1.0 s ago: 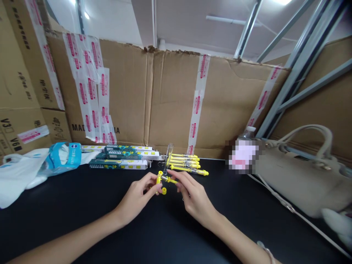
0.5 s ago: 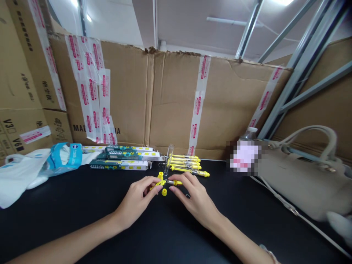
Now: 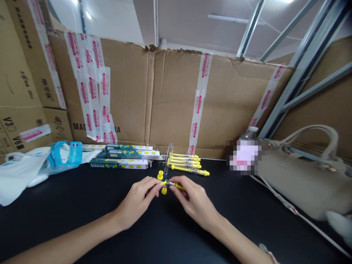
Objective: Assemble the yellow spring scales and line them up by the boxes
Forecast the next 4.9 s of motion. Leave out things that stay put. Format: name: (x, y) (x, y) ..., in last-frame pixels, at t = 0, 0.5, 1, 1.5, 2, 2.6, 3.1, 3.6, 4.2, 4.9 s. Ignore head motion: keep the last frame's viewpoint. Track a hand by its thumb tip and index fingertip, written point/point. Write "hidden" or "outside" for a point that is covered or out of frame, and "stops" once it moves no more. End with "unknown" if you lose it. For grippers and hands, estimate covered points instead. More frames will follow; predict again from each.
flat yellow plastic stem: (162, 184) (160, 192) (159, 194) (162, 191) (156, 192) (158, 190) (160, 194) (160, 201) (158, 191) (165, 190)
metal spring with yellow rod and hook: (177, 186) (175, 192) (175, 191) (173, 190) (177, 195) (174, 194) (175, 196) (188, 189) (186, 189) (188, 186)
small round yellow cap: (164, 191) (164, 191) (164, 191) (164, 191) (164, 191) (164, 191) (164, 191) (164, 191) (164, 191) (153, 188)
left hand: (161, 185)/(161, 194) (166, 194)/(164, 197) (165, 195)/(160, 200) (167, 193)/(159, 197) (162, 192)/(158, 198) (164, 193)/(162, 194) (165, 192)/(162, 198) (169, 198)/(161, 204) (166, 193)/(164, 189) (165, 196)/(163, 188)
right hand: (172, 188)/(169, 185) (168, 194)/(166, 192) (170, 192)/(171, 197) (171, 189)/(175, 202) (169, 193)/(168, 199) (168, 197)/(165, 194) (166, 199)/(163, 203) (166, 204)/(165, 211) (171, 199)/(169, 187) (174, 193)/(173, 191)

